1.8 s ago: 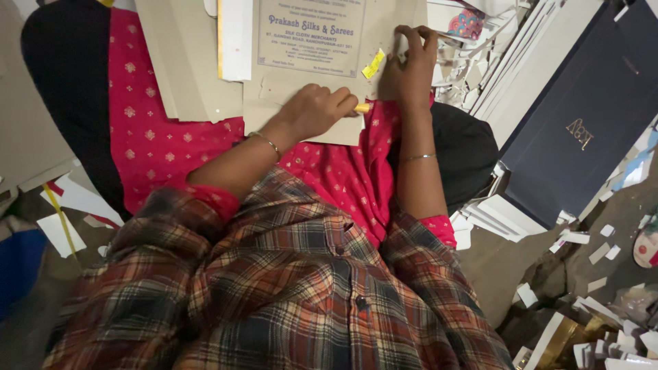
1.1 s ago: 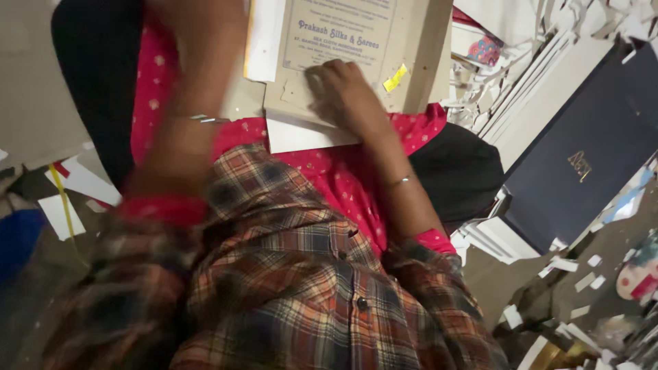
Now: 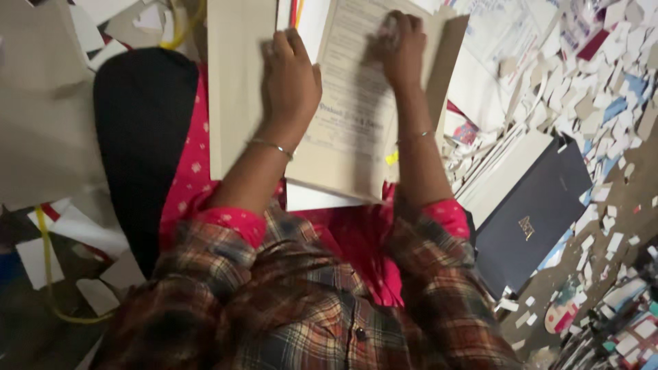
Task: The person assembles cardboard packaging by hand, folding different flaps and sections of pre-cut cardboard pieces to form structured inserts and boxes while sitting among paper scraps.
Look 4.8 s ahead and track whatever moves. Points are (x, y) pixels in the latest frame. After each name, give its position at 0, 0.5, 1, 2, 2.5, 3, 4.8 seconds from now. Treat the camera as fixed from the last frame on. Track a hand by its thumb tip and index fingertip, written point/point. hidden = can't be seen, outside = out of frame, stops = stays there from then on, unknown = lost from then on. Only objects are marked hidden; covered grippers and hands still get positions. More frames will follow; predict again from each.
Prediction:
yellow Prakash printed box blank: (360, 98) (356, 81) (354, 76) (362, 71) (363, 78) (358, 92) hidden
left hand: (318, 67)/(290, 33) (330, 71)/(285, 23) (321, 57)/(280, 13) (336, 63)/(294, 14) (331, 54)/(303, 31) (288, 29)/(278, 49) unknown
right hand: (381, 35)/(390, 13) (387, 17)/outside (390, 13)/outside unknown

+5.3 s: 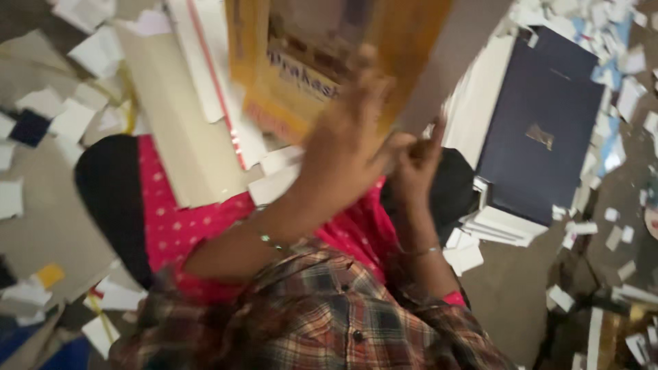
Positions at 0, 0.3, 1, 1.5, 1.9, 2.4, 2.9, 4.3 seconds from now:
yellow Prakash printed box blank: (344, 46) (489, 82) (553, 111) (572, 108) (546, 111) (555, 124) (533, 131) (557, 128)
grey printed box blank with red-edged flaps: (236, 92) (293, 64) (293, 53) (292, 56) (290, 55) (296, 58) (297, 62) (301, 62)
left hand: (394, 134)/(370, 83) (312, 125)/(289, 94) (285, 136)/(271, 114) (281, 136)/(268, 118) (282, 137)/(269, 120) (286, 133)/(272, 116) (288, 124)/(271, 106) (280, 139)/(273, 117)
right hand: (409, 137)/(435, 114) (581, 144)/(627, 128) (630, 144)/(637, 132) (559, 129)/(577, 120) (510, 134)/(534, 123) (575, 104)/(582, 90) (526, 200)/(530, 197) (562, 197)/(554, 194)

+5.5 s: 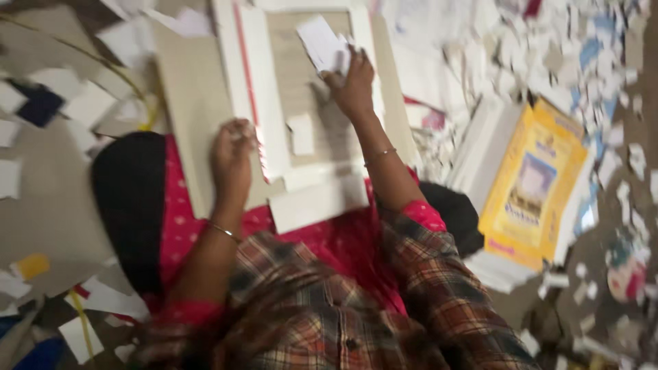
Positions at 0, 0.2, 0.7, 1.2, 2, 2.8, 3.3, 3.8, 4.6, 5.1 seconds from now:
grey printed box blank with red-edged flaps: (308, 87) (306, 89) (300, 83) (300, 87) (296, 92) (303, 89) (305, 92) (299, 98) (290, 139) (296, 148)
small white cardboard offcut: (300, 135) (300, 135) (300, 135) (276, 107) hidden hidden hidden hidden hidden hidden
left hand: (248, 127)/(245, 120) (248, 129)/(249, 125) (279, 135)/(240, 114) (287, 156)/(240, 116) (235, 142)/(228, 121) (235, 141)/(227, 115) (235, 140)/(229, 115) (234, 143)/(225, 117) (235, 159)/(224, 129) (292, 206)/(297, 175)
right hand: (325, 75)/(352, 45) (317, 68)/(346, 40) (206, 125)/(202, 74) (274, 104)/(281, 87) (369, 87)/(371, 79) (354, 69)/(355, 45) (355, 74)/(359, 56) (308, 65)/(306, 52) (308, 227)/(299, 211) (319, 209)/(319, 189)

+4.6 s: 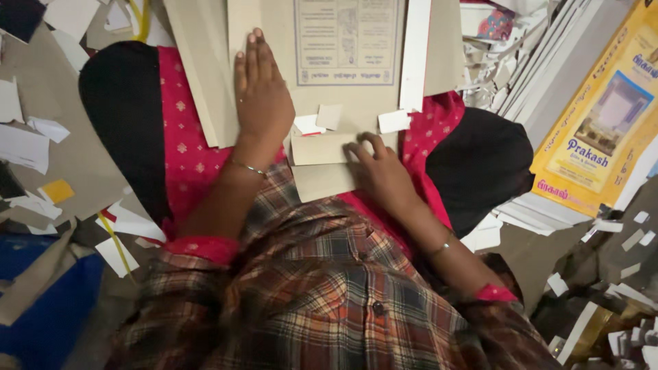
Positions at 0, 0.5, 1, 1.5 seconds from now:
grey printed box blank with red-edged flaps: (341, 57) (348, 69) (349, 74) (343, 73)
left hand: (274, 80)/(262, 40) (336, 141)/(346, 103) (337, 142)/(330, 115) (344, 130)/(333, 99)
right hand: (354, 166)/(346, 147) (367, 146)/(369, 123) (400, 134)/(398, 126) (396, 126)/(393, 120)

